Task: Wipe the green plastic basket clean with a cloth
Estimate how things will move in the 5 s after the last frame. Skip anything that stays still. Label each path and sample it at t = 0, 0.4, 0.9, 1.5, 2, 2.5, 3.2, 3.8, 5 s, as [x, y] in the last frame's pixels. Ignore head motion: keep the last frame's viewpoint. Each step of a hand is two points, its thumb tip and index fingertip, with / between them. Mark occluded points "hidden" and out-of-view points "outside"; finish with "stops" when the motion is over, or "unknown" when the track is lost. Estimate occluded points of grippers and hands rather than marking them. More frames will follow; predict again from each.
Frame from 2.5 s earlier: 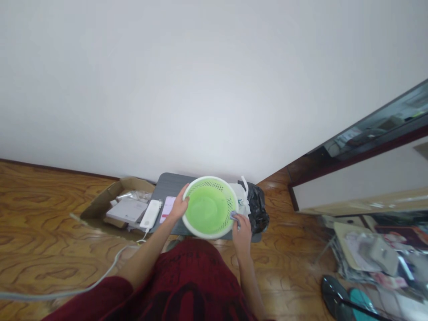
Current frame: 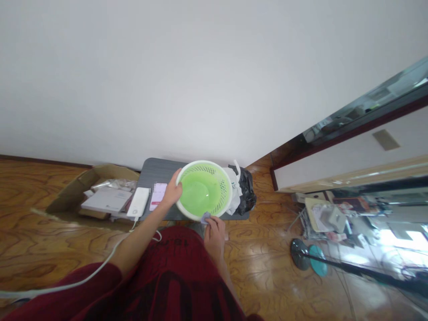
small purple-grey cloth: [205, 218] [224, 206] [211, 215] [206, 221] [222, 212] [216, 211] [216, 213] [214, 214] [224, 205]
right hand: [212, 225]/[207, 219] [227, 213]/[223, 207] [215, 222]/[211, 217] [210, 227]/[206, 223] [224, 218]/[221, 214] [220, 219]/[215, 211] [221, 219]/[215, 212] [220, 221]/[215, 214] [228, 212]/[223, 205]

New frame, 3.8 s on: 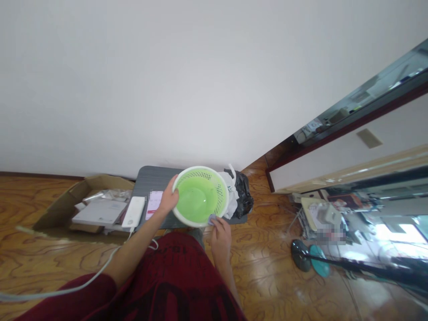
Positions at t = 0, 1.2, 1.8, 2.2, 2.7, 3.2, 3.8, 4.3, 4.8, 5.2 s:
small purple-grey cloth: [211, 219] [221, 209] [222, 208] [213, 219] [220, 210] [218, 213] [211, 219] [219, 215] [222, 210] [211, 220]
right hand: [218, 226]/[212, 219] [226, 216]/[220, 209] [226, 214]/[221, 208] [219, 225]/[213, 219] [225, 217]/[220, 211] [222, 219]/[217, 214] [217, 226]/[211, 220] [222, 221]/[217, 216] [226, 216]/[222, 211] [218, 226]/[212, 221]

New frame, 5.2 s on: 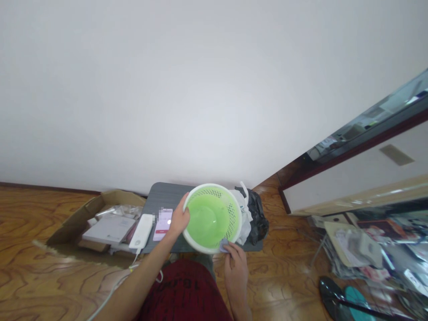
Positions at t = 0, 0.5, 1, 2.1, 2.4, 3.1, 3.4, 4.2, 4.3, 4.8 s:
small purple-grey cloth: [223, 245] [227, 242] [234, 237] [221, 243] [234, 234] [233, 234] [222, 245] [229, 239] [235, 233] [225, 243]
right hand: [231, 253]/[225, 246] [232, 249]/[227, 242] [238, 245]/[232, 238] [226, 250]/[221, 246] [237, 241]/[233, 236] [238, 242]/[233, 235] [228, 254]/[222, 247] [235, 247]/[229, 240] [240, 240]/[234, 233] [231, 252]/[225, 245]

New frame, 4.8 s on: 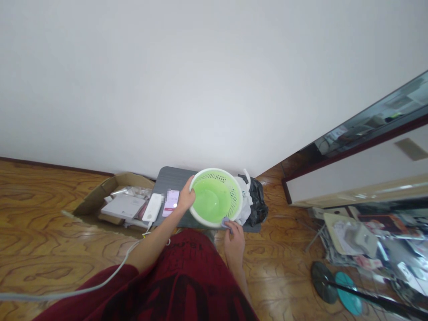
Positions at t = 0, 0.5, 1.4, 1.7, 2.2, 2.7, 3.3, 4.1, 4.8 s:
small purple-grey cloth: [225, 221] [237, 210] [236, 211] [228, 220] [232, 215] [230, 218] [227, 219] [217, 221] [204, 223]
right hand: [230, 228]/[226, 222] [241, 217]/[236, 211] [240, 218]/[235, 213] [233, 227]/[228, 221] [236, 223]/[232, 217] [235, 225]/[230, 219] [233, 226]/[228, 220] [223, 230]/[216, 223] [212, 228]/[204, 223]

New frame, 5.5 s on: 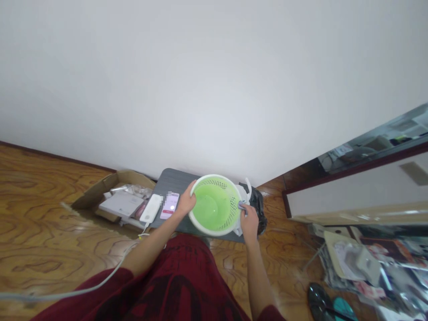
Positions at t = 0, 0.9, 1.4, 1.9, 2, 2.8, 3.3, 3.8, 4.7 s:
small purple-grey cloth: [241, 205] [192, 184] [215, 173] [238, 195] [239, 201] [207, 230] [208, 228] [238, 211] [236, 216]
left hand: [194, 194]/[196, 180] [194, 206]/[190, 195] [197, 205]/[192, 202] [196, 205]/[194, 203] [197, 204]/[194, 203] [195, 214]/[192, 212] [196, 214]/[191, 217] [196, 212]/[190, 206] [193, 210]/[185, 203]
right hand: [244, 211]/[240, 205] [199, 186]/[191, 185] [218, 176]/[213, 173] [243, 200]/[237, 196] [243, 207]/[238, 203] [213, 238]/[206, 231] [213, 235]/[206, 229] [242, 216]/[237, 211] [242, 221]/[236, 216]

